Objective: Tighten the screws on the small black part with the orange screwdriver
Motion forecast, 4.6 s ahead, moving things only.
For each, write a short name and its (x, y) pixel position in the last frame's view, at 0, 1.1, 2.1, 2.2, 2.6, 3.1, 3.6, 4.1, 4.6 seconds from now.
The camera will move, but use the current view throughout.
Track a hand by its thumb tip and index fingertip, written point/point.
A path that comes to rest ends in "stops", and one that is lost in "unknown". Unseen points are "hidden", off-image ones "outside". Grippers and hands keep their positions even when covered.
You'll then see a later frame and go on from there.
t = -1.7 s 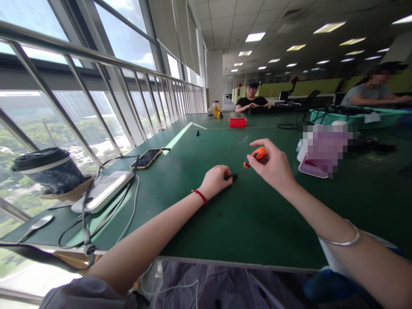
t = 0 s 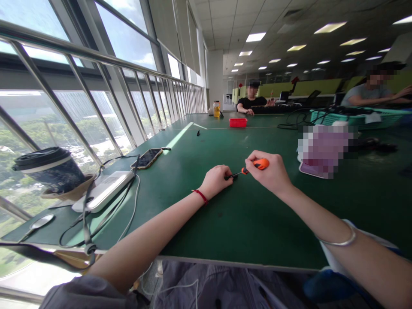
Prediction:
right hand: (245, 162)/(249, 169) (241, 162)/(247, 153) (239, 163)/(242, 162) (242, 164)/(243, 156) (242, 161)/(245, 159) (243, 164)/(245, 151) (241, 163)/(248, 146) (240, 163)/(247, 149) (240, 162)/(245, 155)

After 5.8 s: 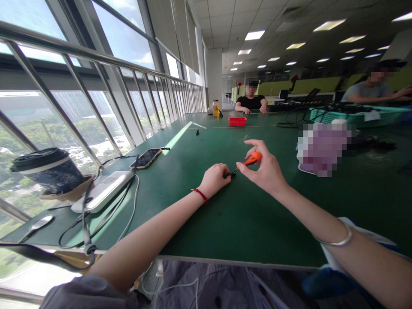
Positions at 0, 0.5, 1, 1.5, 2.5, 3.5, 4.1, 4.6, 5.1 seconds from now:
orange and black screwdriver: (246, 162) (248, 167) (250, 165) (249, 164) (245, 164) (238, 168) (239, 168) (239, 169) (244, 163)
right hand: (239, 165)/(244, 145) (239, 162)/(245, 149) (241, 159)/(245, 155) (243, 159)/(245, 152) (245, 169)/(240, 169) (238, 175)/(236, 174) (238, 176)/(237, 174) (238, 177)/(238, 175) (243, 174)/(239, 167)

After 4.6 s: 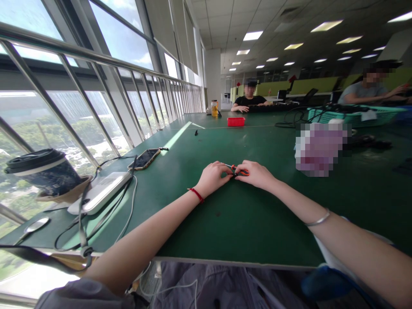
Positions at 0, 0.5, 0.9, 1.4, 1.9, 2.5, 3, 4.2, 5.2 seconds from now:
orange and black screwdriver: (238, 169) (242, 163) (258, 155) (253, 157) (253, 157) (253, 161) (253, 162) (252, 161) (246, 165)
right hand: (237, 177)/(236, 175) (242, 174)/(237, 167) (255, 146)/(262, 151) (249, 152)/(255, 155) (249, 152)/(255, 156) (245, 153)/(251, 150) (244, 154)/(250, 151) (243, 157)/(251, 144) (240, 169)/(240, 167)

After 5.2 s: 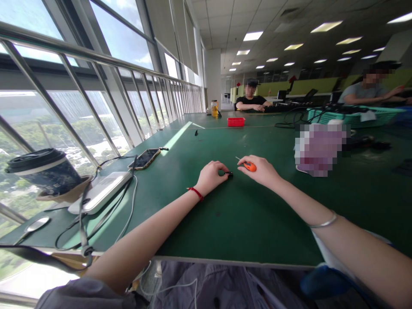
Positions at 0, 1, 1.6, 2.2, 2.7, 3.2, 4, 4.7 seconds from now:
orange and black screwdriver: (247, 165) (243, 171) (248, 164) (248, 166) (247, 167) (246, 167) (250, 157) (250, 159)
small black part: (230, 175) (231, 174) (230, 176) (168, 157) (162, 165) (163, 165) (186, 165) (227, 174)
left hand: (226, 175)/(227, 174) (231, 176)/(231, 177) (229, 178)/(228, 178) (170, 160)/(168, 161) (159, 162)/(156, 162) (162, 164)/(159, 165) (187, 165)/(184, 166) (227, 177)/(226, 176)
right hand: (240, 169)/(240, 168) (237, 175)/(237, 175) (240, 168)/(241, 168) (242, 171)/(241, 170) (242, 172)/(241, 171) (241, 173)/(240, 172) (245, 159)/(248, 157) (245, 155)/(251, 159)

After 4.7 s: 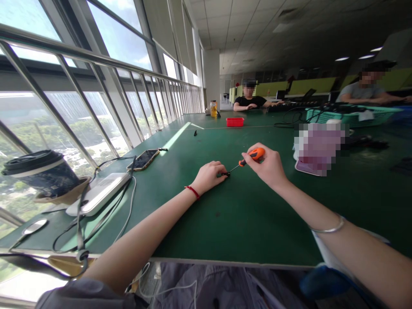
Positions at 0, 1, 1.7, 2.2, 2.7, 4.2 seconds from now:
right hand: (243, 155)/(250, 159) (239, 157)/(245, 160) (249, 156)/(251, 164) (250, 155)/(251, 163) (248, 157)/(250, 164) (241, 164)/(244, 151)

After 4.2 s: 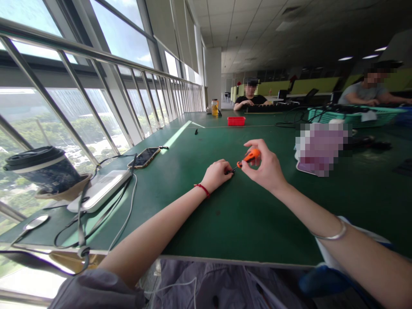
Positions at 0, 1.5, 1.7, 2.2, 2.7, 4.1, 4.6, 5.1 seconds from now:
right hand: (242, 163)/(245, 149) (238, 164)/(239, 160) (240, 164)/(242, 148) (240, 162)/(245, 148) (239, 161)/(245, 153) (240, 159)/(244, 158) (240, 161)/(242, 157) (239, 164)/(241, 149)

